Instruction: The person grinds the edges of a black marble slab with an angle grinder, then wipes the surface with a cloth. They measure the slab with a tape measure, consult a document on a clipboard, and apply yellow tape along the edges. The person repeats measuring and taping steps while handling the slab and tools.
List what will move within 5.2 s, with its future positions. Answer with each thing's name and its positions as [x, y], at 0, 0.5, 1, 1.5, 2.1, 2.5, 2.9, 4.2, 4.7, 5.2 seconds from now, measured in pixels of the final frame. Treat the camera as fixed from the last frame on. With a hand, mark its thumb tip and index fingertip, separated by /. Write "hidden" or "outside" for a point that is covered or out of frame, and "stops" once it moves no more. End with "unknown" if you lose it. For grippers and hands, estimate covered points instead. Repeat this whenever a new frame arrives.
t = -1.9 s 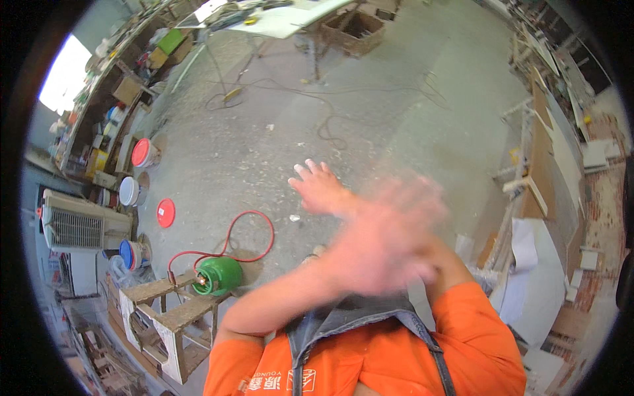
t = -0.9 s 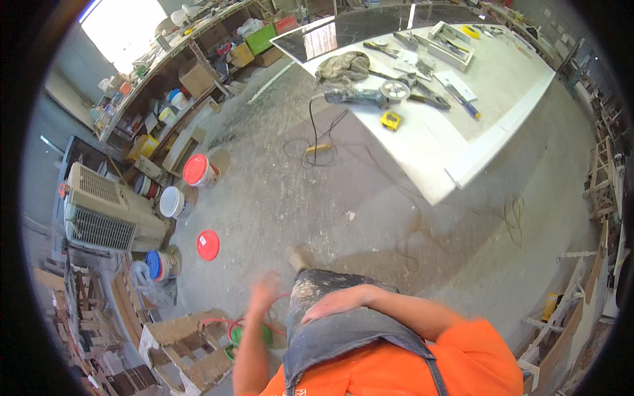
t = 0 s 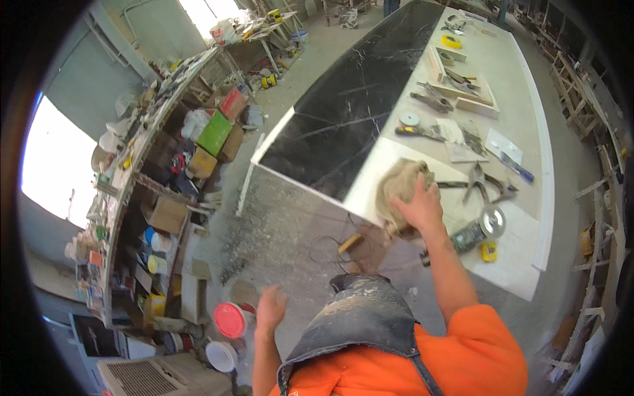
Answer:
beige wiping cloth: [401, 196] [397, 150] [350, 106] [300, 171] [321, 122] [324, 142] [355, 163] [396, 193] stops
yellow tape measure: [488, 251] [488, 251] [488, 251] [488, 251] [488, 251] [488, 251] [488, 251] [488, 251] [494, 266] [222, 170]
left hand: [284, 296]/[275, 286] [269, 221]/[269, 215] [260, 192]/[267, 195] [252, 182]/[260, 186] [253, 183]/[261, 186] [245, 181]/[253, 183] [257, 153]/[262, 151] [309, 231]/[318, 206] [237, 260]/[233, 251] [226, 183]/[236, 176]
right hand: [397, 199]/[421, 172] [410, 154]/[421, 139] [343, 113]/[362, 96] [293, 191]/[303, 170] [311, 131]/[324, 117] [320, 152]/[332, 135] [350, 168]/[373, 161] [434, 283]/[445, 282] [493, 263]/[500, 262] [241, 176]/[245, 171]

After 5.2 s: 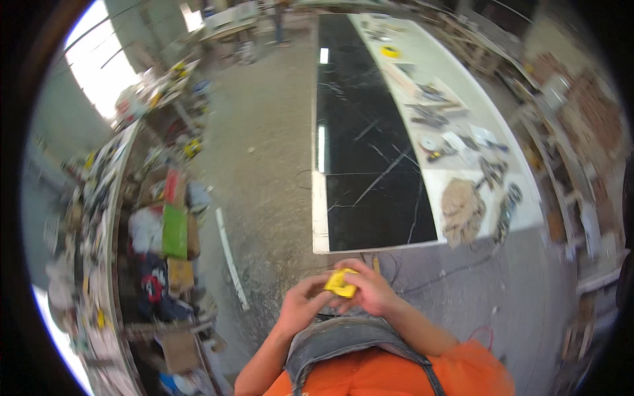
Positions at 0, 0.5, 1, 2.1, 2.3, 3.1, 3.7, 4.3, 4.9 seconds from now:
yellow tape measure: [342, 283] [233, 226] [287, 144] [323, 35] [333, 30] [342, 27] [345, 25] [348, 41] [360, 82]
left hand: [326, 292]/[326, 277] [226, 239]/[222, 236] [158, 121]/[160, 122] [233, 101]/[234, 102] [243, 106]/[244, 107] [276, 67]/[277, 71] [277, 70]/[277, 74] [281, 67]/[281, 72] [287, 93]/[285, 95]
right hand: [347, 275]/[336, 266] [226, 241]/[231, 231] [299, 188]/[303, 192] [333, 43]/[333, 45] [341, 36]/[342, 38] [351, 36]/[351, 38] [355, 36]/[354, 37] [357, 51]/[359, 55] [373, 100]/[376, 106]

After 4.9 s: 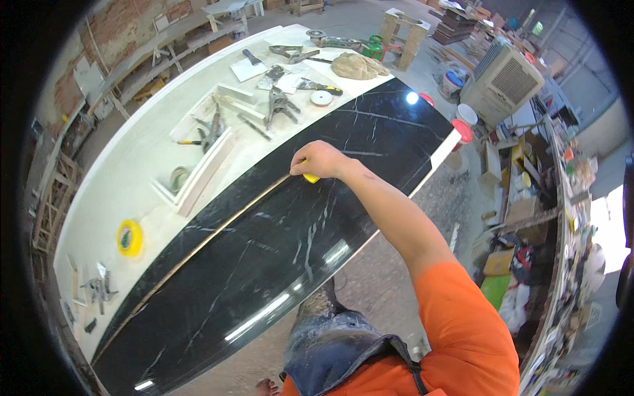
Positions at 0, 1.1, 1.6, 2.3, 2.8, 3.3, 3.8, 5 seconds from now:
yellow tape measure: [311, 176] [403, 87] [404, 86] [408, 103] [380, 158] [358, 184] [364, 189] [315, 67]
left hand: [268, 373]/[271, 374] [412, 310]/[408, 312] [413, 297]/[409, 300] [410, 291]/[410, 293] [404, 305]/[401, 305] [389, 330]/[390, 328] [387, 326]/[388, 325] [456, 266]/[453, 271]
right hand: [295, 173]/[297, 169] [394, 84]/[394, 85] [395, 85]/[394, 85] [397, 105]/[397, 107] [367, 162]/[368, 165] [345, 190]/[347, 191] [349, 191]/[344, 190] [397, 131]/[382, 117]

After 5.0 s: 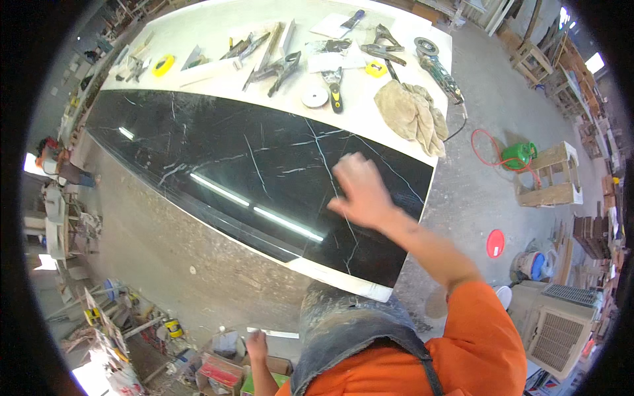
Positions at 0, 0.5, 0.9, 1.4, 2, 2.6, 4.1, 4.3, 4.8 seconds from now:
left hand: [264, 335]/[262, 333] [291, 295]/[279, 285] [323, 295]/[310, 291] [320, 269]/[303, 268] [316, 279]/[298, 276] [316, 280]/[298, 278] [318, 271]/[301, 268] [318, 271]/[302, 268] [315, 278]/[297, 274]
right hand: [335, 202]/[341, 173] [290, 190]/[280, 155] [349, 113]/[344, 99] [364, 133]/[354, 127] [364, 139]/[354, 131] [365, 139]/[355, 133] [365, 136]/[354, 128] [365, 135]/[355, 127] [362, 139]/[352, 132]

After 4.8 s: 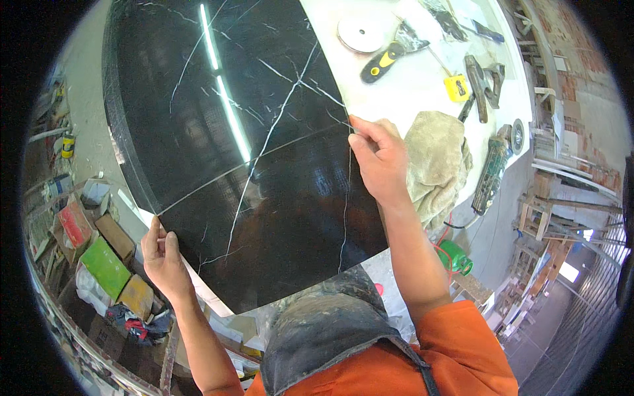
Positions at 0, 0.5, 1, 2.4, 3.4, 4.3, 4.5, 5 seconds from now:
left hand: [171, 235]/[157, 216] [171, 233]/[157, 215] [174, 227]/[162, 210] [178, 259]/[170, 241] [66, 114]/[71, 110] unknown
right hand: [354, 138]/[353, 119] [352, 138]/[352, 118] [350, 144]/[351, 121] [214, 283]/[207, 255] [55, 95]/[68, 81] unknown

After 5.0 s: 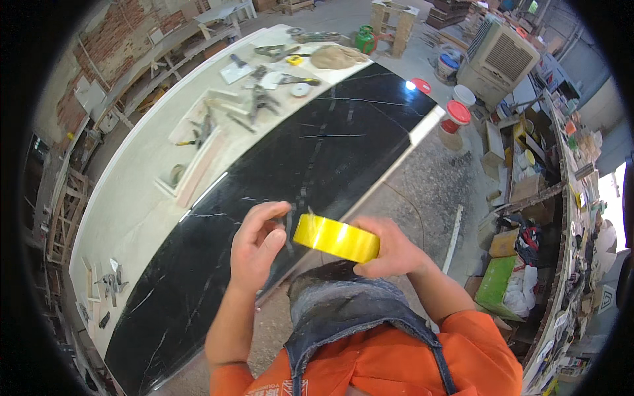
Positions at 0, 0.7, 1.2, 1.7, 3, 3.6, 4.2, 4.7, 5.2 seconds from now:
roll of yellow adhesive tape: [336, 239] [464, 203] [459, 140] [465, 142] [441, 132] [439, 134] [439, 136] [439, 148] [437, 149]
left hand: [287, 238]/[291, 221] [445, 190]/[442, 189] [435, 114]/[437, 119] [450, 129]/[448, 127] [324, 91]/[320, 92] [324, 93]/[319, 93] [324, 93]/[319, 94] [319, 92]/[313, 93] [321, 91]/[312, 90]
right hand: [356, 272]/[347, 243] [465, 229]/[467, 209] [473, 148]/[457, 147] [467, 135]/[446, 145] [455, 164]/[454, 166] [452, 163]/[450, 165] [451, 163]/[449, 165] [446, 162]/[445, 164] [443, 161]/[442, 163]

